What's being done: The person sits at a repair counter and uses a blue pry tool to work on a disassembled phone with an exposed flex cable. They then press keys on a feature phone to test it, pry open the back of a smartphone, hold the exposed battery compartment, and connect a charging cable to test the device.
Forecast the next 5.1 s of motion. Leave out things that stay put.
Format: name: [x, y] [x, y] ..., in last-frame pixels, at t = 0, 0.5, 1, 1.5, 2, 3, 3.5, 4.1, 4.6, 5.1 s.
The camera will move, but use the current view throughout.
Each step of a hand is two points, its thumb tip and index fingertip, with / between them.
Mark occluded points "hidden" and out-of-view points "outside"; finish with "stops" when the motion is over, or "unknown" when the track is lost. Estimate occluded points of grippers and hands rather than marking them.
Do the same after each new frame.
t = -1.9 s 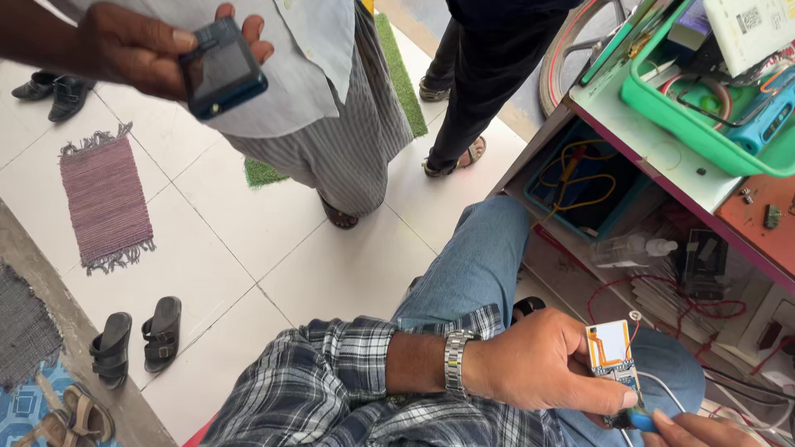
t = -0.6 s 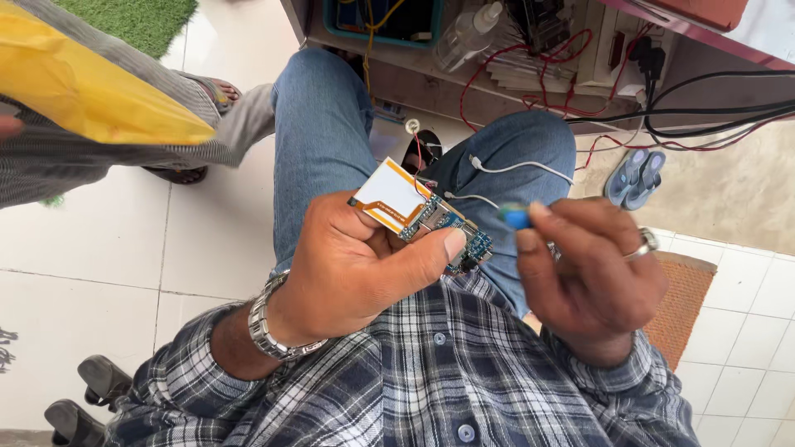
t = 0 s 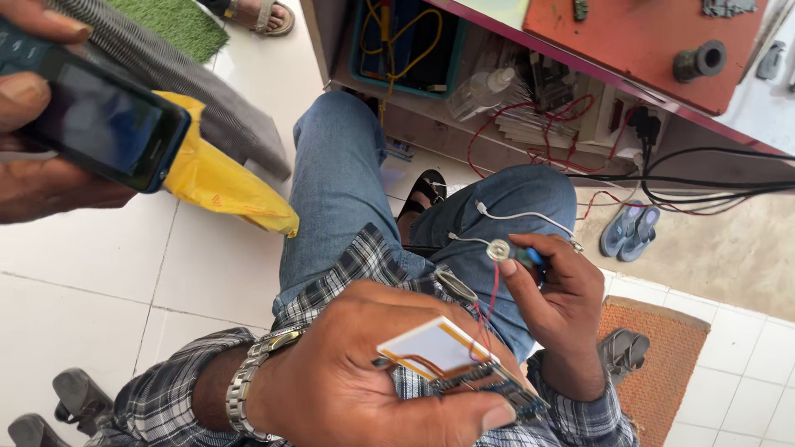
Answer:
phone circuit board with white panel and orange flex cable: [460, 369] [428, 302] [403, 307] [485, 240] [590, 76] [617, 144] [617, 144] hidden hidden hidden
blue-handled tool: [532, 258] [494, 298] [467, 307] [542, 246] [679, 64] [676, 148] [675, 176] hidden hidden hidden
dark blue keypad feature phone: [81, 109] [81, 109] [81, 109] [81, 109] [81, 109] [81, 109] [81, 109] [81, 109] [81, 109] [125, 306]
left hand: [486, 419]/[498, 373] [422, 347]/[422, 329] [382, 370]/[381, 342] [371, 265]/[379, 258] [359, 257]/[369, 249] [364, 269]/[374, 262] [364, 271]/[375, 264] [368, 269]/[377, 266] [278, 248]/[291, 259] [135, 263]/[126, 277]
right hand: [506, 266]/[518, 241] [450, 316]/[441, 298] [421, 318]/[416, 308] [487, 245]/[487, 238] [623, 45]/[629, 69] unknown

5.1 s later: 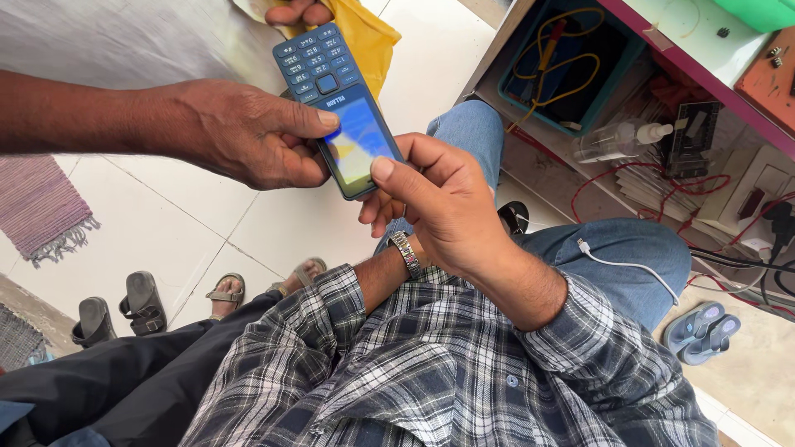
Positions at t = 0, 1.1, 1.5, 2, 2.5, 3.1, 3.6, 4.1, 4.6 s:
dark blue keypad feature phone: [338, 110] [554, 194] [562, 224] [567, 230] [593, 259] [614, 276] [615, 280] [600, 262] [552, 226]
left hand: [317, 110]/[311, 114] [493, 207]/[495, 217] [489, 196]/[501, 217] [491, 200]/[500, 223] [488, 201]/[489, 232] [484, 208]/[485, 238] [485, 210]/[486, 240] [486, 204]/[488, 234] [489, 194]/[493, 222]
right hand: [388, 165]/[369, 169] [589, 158]/[559, 153] [675, 215]/[550, 167] [674, 223]/[556, 174] [646, 234]/[561, 207] [659, 240]/[579, 212] [657, 248]/[578, 221] [637, 235]/[558, 214] [610, 224]/[560, 185]

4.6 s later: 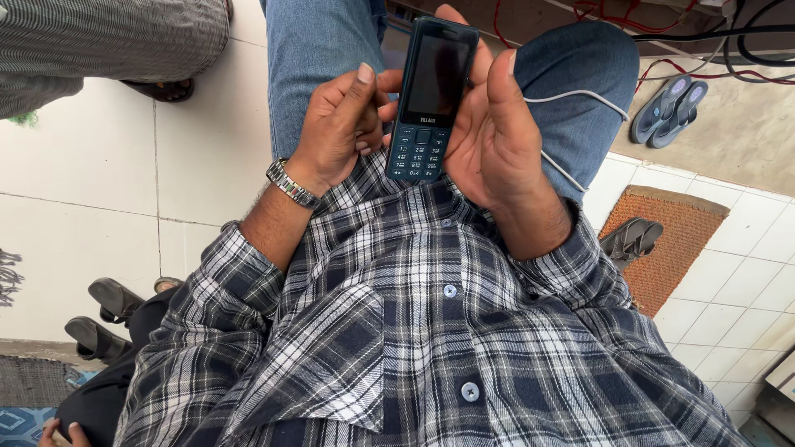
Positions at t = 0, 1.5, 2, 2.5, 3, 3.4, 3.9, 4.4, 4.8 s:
dark blue keypad feature phone: [430, 102] [434, 92] [436, 93] [437, 94] [443, 93] [449, 92] [439, 81] [431, 82] [432, 82]
right hand: [517, 61]/[441, 19] [453, 143]/[466, 20] [453, 147]/[463, 22] [453, 144]/[451, 39] [446, 131]/[454, 29] [427, 126]/[451, 48] [439, 120]/[450, 27] [440, 134]/[442, 30] [444, 132]/[443, 28]

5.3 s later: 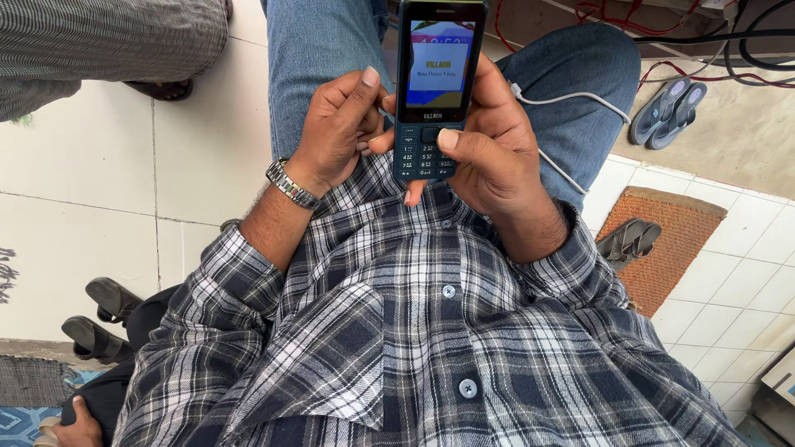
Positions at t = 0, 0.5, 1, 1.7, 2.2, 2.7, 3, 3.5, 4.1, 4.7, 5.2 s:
dark blue keypad feature phone: [436, 92] [443, 92] [431, 89] [405, 83] [470, 91] [498, 79] [486, 75] [471, 59] [452, 117] [440, 157] [424, 149]
left hand: [367, 73]/[381, 111] [366, 72]/[385, 108] [369, 70]/[384, 108] [368, 77]/[373, 110] [374, 99]/[390, 95] [370, 102]/[390, 93] [369, 98]/[389, 90] [385, 97]/[401, 105] [398, 129]/[385, 90] [413, 154]/[406, 127] [413, 164]/[399, 137]
right hand: [447, 132]/[443, 38] [452, 123]/[443, 40] [449, 117]/[435, 43] [450, 94]/[406, 53] [526, 61]/[440, 66] [555, 39]/[439, 41] [535, 27]/[434, 27] [518, 29]/[455, 25] [546, 108]/[454, 104] [460, 159]/[417, 134] [444, 161]/[412, 129]

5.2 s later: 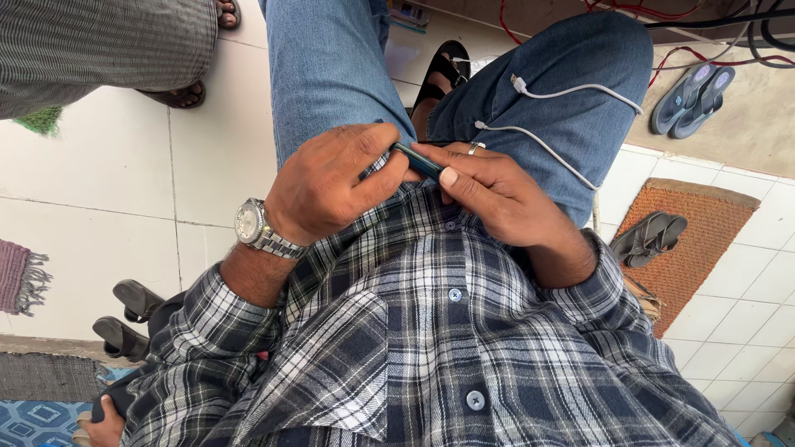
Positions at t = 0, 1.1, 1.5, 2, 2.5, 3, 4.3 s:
dark blue keypad feature phone: [425, 165] [419, 158] [428, 161] [421, 193] [414, 189] [410, 187] [406, 188]
left hand: [415, 180]/[400, 155] [414, 159]/[395, 144] [418, 170]/[384, 147] [434, 220]/[397, 208] [378, 197]/[387, 203] [392, 197]/[392, 171] [414, 202]/[383, 156]
right hand: [445, 176]/[414, 145] [437, 159]/[412, 142] [462, 159]/[421, 142] [481, 215]/[431, 177] [455, 213]/[422, 175] [430, 180]/[396, 166] [432, 168]/[398, 181]

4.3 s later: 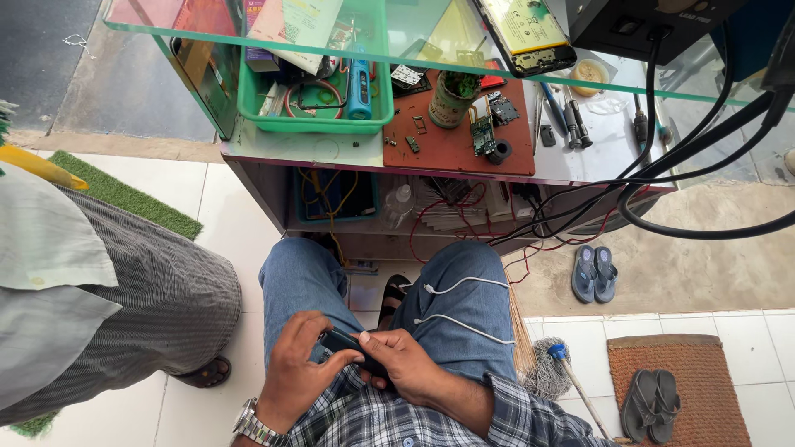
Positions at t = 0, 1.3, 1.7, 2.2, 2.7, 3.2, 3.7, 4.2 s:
left hand: [356, 356]/[328, 327] [347, 343]/[318, 309] [345, 350]/[323, 325] [332, 337]/[329, 334] [329, 331]/[324, 330] [319, 336]/[318, 323] [338, 358]/[322, 332] [335, 342]/[319, 303]
right hand: [366, 333]/[347, 351] [371, 333]/[338, 322] [375, 346]/[344, 330] [372, 352]/[343, 335] [369, 347]/[341, 336] [360, 338]/[335, 329] [357, 334]/[333, 342] [370, 324]/[337, 325]

